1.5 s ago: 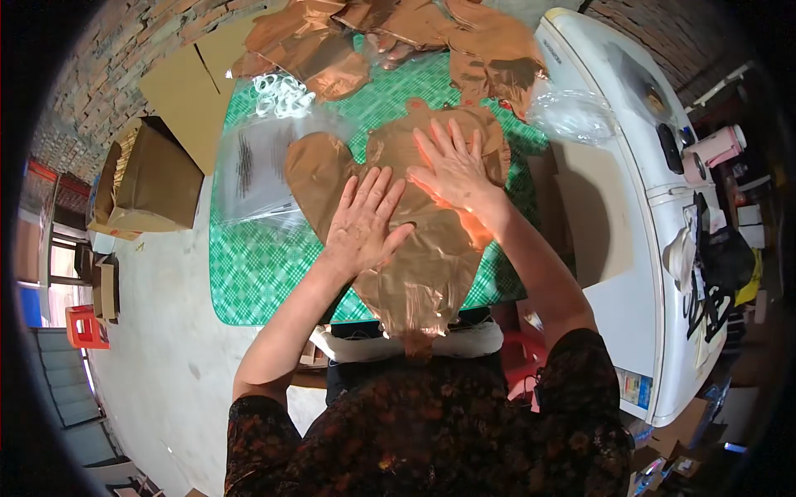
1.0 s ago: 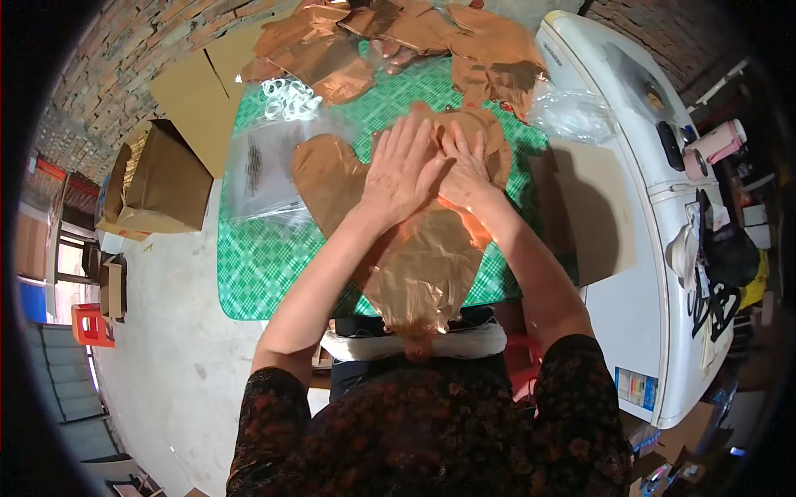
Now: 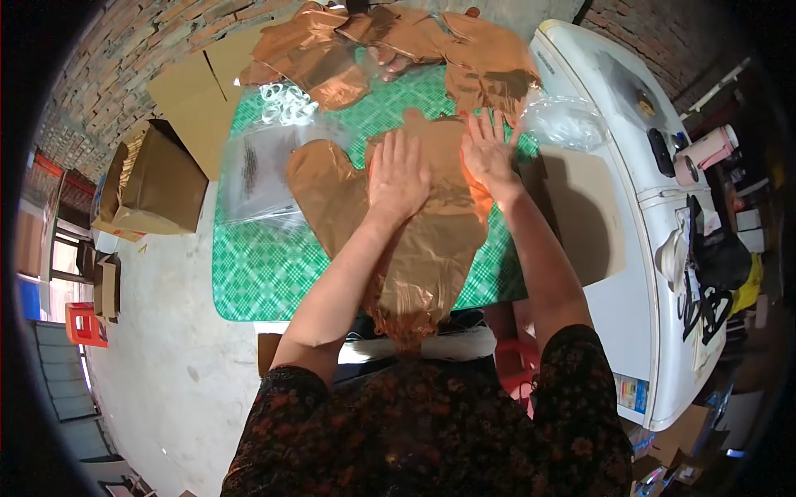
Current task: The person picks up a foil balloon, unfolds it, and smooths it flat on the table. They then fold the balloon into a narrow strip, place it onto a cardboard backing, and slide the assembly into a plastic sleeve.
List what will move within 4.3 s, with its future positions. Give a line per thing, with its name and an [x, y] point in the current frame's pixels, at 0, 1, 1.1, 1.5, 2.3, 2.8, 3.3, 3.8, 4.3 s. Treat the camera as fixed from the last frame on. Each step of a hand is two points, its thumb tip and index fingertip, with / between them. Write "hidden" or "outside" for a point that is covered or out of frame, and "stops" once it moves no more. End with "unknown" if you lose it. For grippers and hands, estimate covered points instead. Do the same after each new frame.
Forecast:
right hand: [463, 139]/[468, 115] [435, 235]/[439, 197] [435, 252]/[443, 209] [486, 180]/[498, 171] [429, 122]/[433, 135] [457, 162]/[455, 142] [434, 158]/[431, 135] [428, 156]/[424, 135] [428, 159]/[424, 135]

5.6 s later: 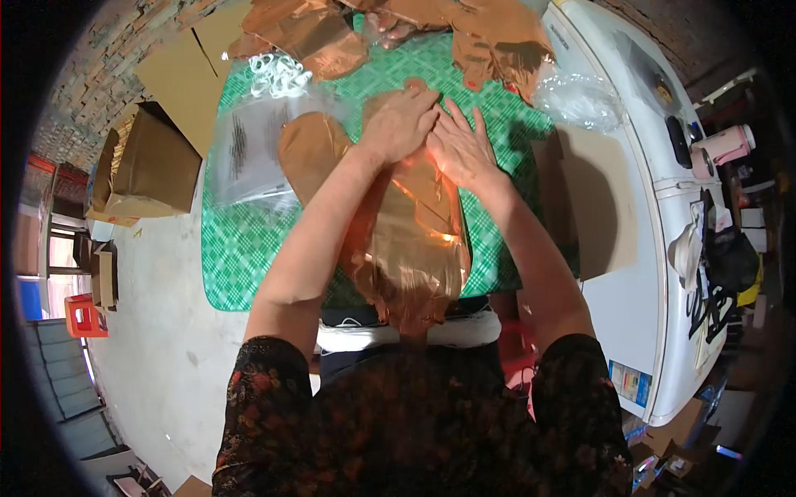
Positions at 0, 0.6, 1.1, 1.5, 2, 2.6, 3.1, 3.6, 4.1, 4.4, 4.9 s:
copper foil balloon: [400, 205] [400, 209] [400, 211] [399, 211] [398, 210] [398, 213] stops
left hand: [433, 114]/[433, 91] [426, 122]/[431, 94] [422, 111]/[422, 84] [422, 112]/[422, 85] [421, 114]/[422, 85] [454, 171]/[465, 139] [436, 184]/[453, 155] [436, 184]/[451, 152] [435, 178]/[447, 140] [436, 180]/[449, 144] [438, 183]/[451, 154]
right hand: [430, 138]/[428, 119] [434, 137]/[430, 113] [463, 211]/[462, 177] [460, 215]/[456, 178] [451, 226]/[444, 190] [450, 228]/[445, 192] [450, 249]/[447, 211] [469, 322]/[472, 286] [453, 295]/[475, 243] [452, 294]/[469, 244] [449, 294]/[461, 244]

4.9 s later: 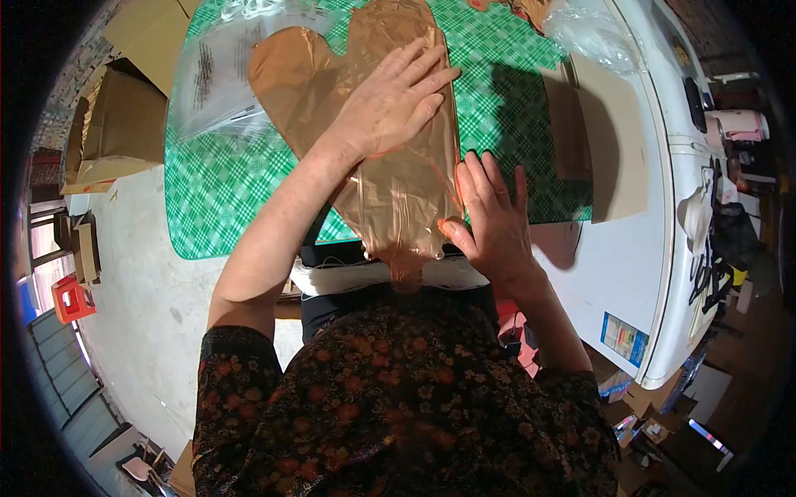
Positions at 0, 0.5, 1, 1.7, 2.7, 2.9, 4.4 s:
copper foil balloon: [386, 137] [386, 135] [384, 130] [385, 129] [381, 122] [380, 120] [367, 129]
left hand: [437, 96]/[454, 66] [432, 100]/[449, 71] [459, 164]/[476, 125] [449, 150]/[455, 103] [448, 148]/[453, 104] [449, 149]/[453, 103] [311, 161]/[276, 149]
right hand: [446, 227]/[463, 168] [449, 230]/[453, 176] [452, 230]/[456, 178] [450, 232]/[457, 175] [456, 83]/[446, 63] [449, 67]/[441, 51] [399, 51]/[384, 24]

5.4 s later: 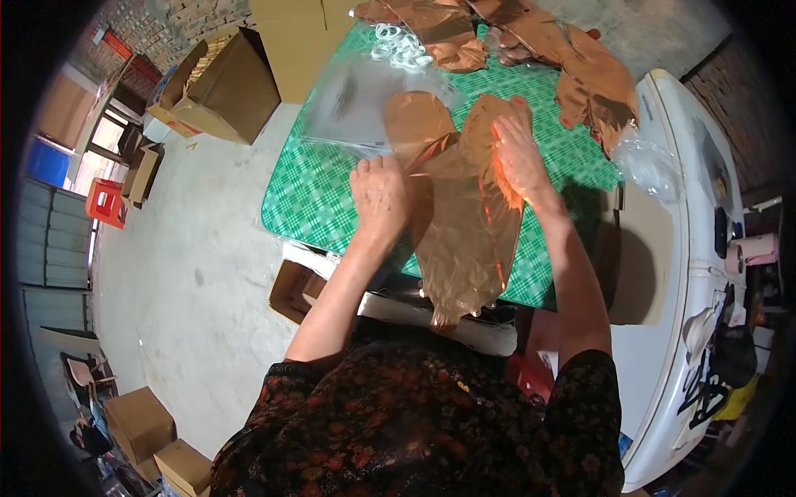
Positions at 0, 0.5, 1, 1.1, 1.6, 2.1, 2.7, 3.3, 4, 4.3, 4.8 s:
copper foil balloon: [464, 203] [474, 206] [469, 207] [469, 208] [481, 212] [481, 211] stops
left hand: [403, 170]/[393, 168] [432, 168]/[387, 120] [407, 170]/[430, 158] [412, 169]/[428, 152] [492, 183]/[477, 141] [474, 173]/[476, 137] [495, 186]/[492, 144] [496, 188]/[494, 151] [495, 190]/[490, 148] [482, 231]/[484, 186] [454, 299]/[469, 249]
right hand: [501, 144]/[497, 121] [501, 143]/[499, 122] [500, 143]/[498, 121] [500, 143]/[498, 121] [501, 145]/[498, 121] [503, 151]/[503, 130] [492, 155]/[495, 126] [533, 125]/[528, 108] [488, 150]/[487, 118] stops

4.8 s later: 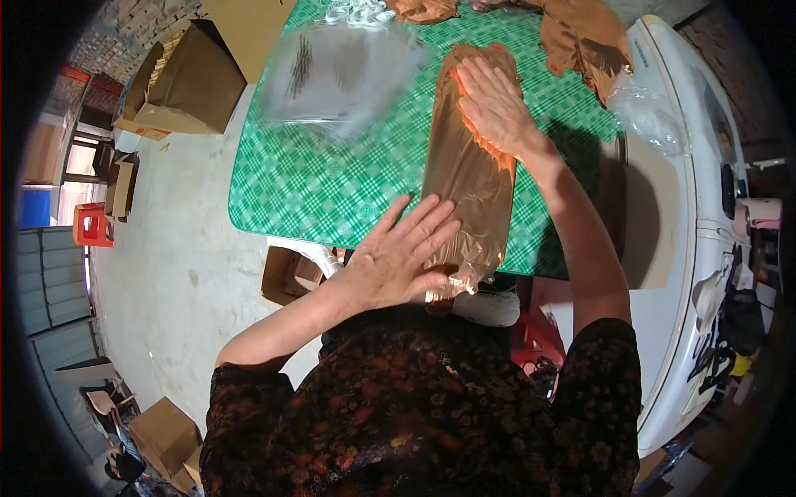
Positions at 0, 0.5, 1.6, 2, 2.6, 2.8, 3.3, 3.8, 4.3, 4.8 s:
left hand: [445, 279]/[456, 221] [486, 163]/[472, 109] [489, 173]/[483, 127] [488, 173]/[483, 125] unknown
right hand: [464, 99]/[465, 65] [467, 100]/[464, 64] [504, 79]/[503, 72] [498, 86]/[505, 76] [495, 72]/[492, 65] [493, 66]/[498, 68] [504, 78]/[511, 76] [500, 54]/[498, 58] [498, 64]/[495, 55] [501, 57]/[499, 55]

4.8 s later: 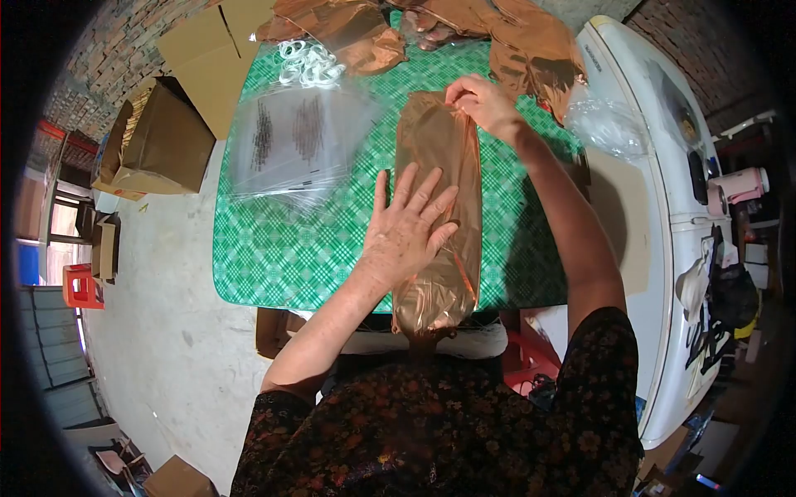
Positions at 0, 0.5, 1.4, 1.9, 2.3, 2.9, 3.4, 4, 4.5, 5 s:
right hand: [452, 99]/[450, 97] [437, 184]/[427, 149] [356, 181]/[347, 164] [344, 146]/[338, 135] [373, 140]/[369, 130] [365, 147]/[356, 137] [352, 172]/[353, 153] [310, 218]/[294, 212] [299, 213]/[292, 203] [265, 220]/[243, 189]

